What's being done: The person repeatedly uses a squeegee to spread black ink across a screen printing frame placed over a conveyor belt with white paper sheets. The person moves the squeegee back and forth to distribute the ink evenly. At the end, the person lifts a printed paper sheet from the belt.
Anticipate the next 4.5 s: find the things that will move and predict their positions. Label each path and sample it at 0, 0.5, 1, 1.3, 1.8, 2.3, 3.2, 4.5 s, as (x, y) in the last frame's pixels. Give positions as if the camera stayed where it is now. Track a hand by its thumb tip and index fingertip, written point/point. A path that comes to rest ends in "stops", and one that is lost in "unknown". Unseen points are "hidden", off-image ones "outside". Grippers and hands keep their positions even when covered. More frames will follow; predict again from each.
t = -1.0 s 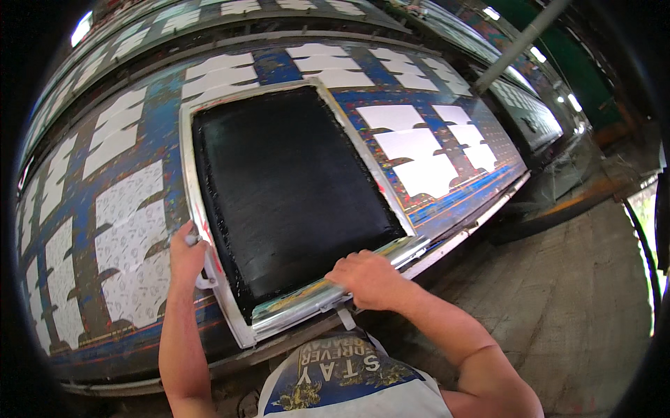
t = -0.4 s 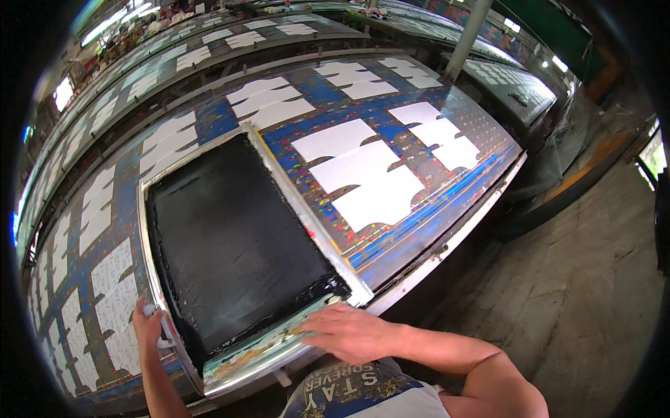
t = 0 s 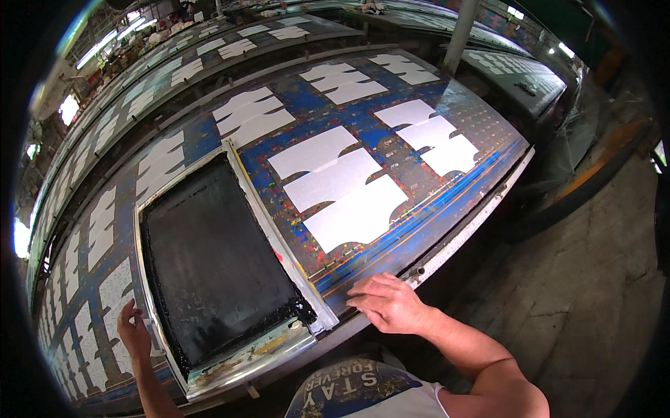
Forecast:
white cut fabric sheet: (313, 153) (313, 153) (313, 153) (310, 159) (333, 169) (342, 190) (336, 186) (350, 224)
left hand: (135, 315)/(130, 300) (176, 280)/(174, 265) (267, 246)/(269, 232) (304, 253)/(306, 236) (310, 189)/(315, 173) (311, 200)/(306, 205) (329, 171)/(334, 156) (312, 230)/(308, 220)
right hand: (365, 310)/(354, 304) (394, 236)/(394, 230) (370, 147)/(372, 146) (341, 131)/(342, 129) (376, 170)/(373, 168) (368, 156)/(365, 156) (364, 156)/(361, 158) (390, 201)/(391, 195)

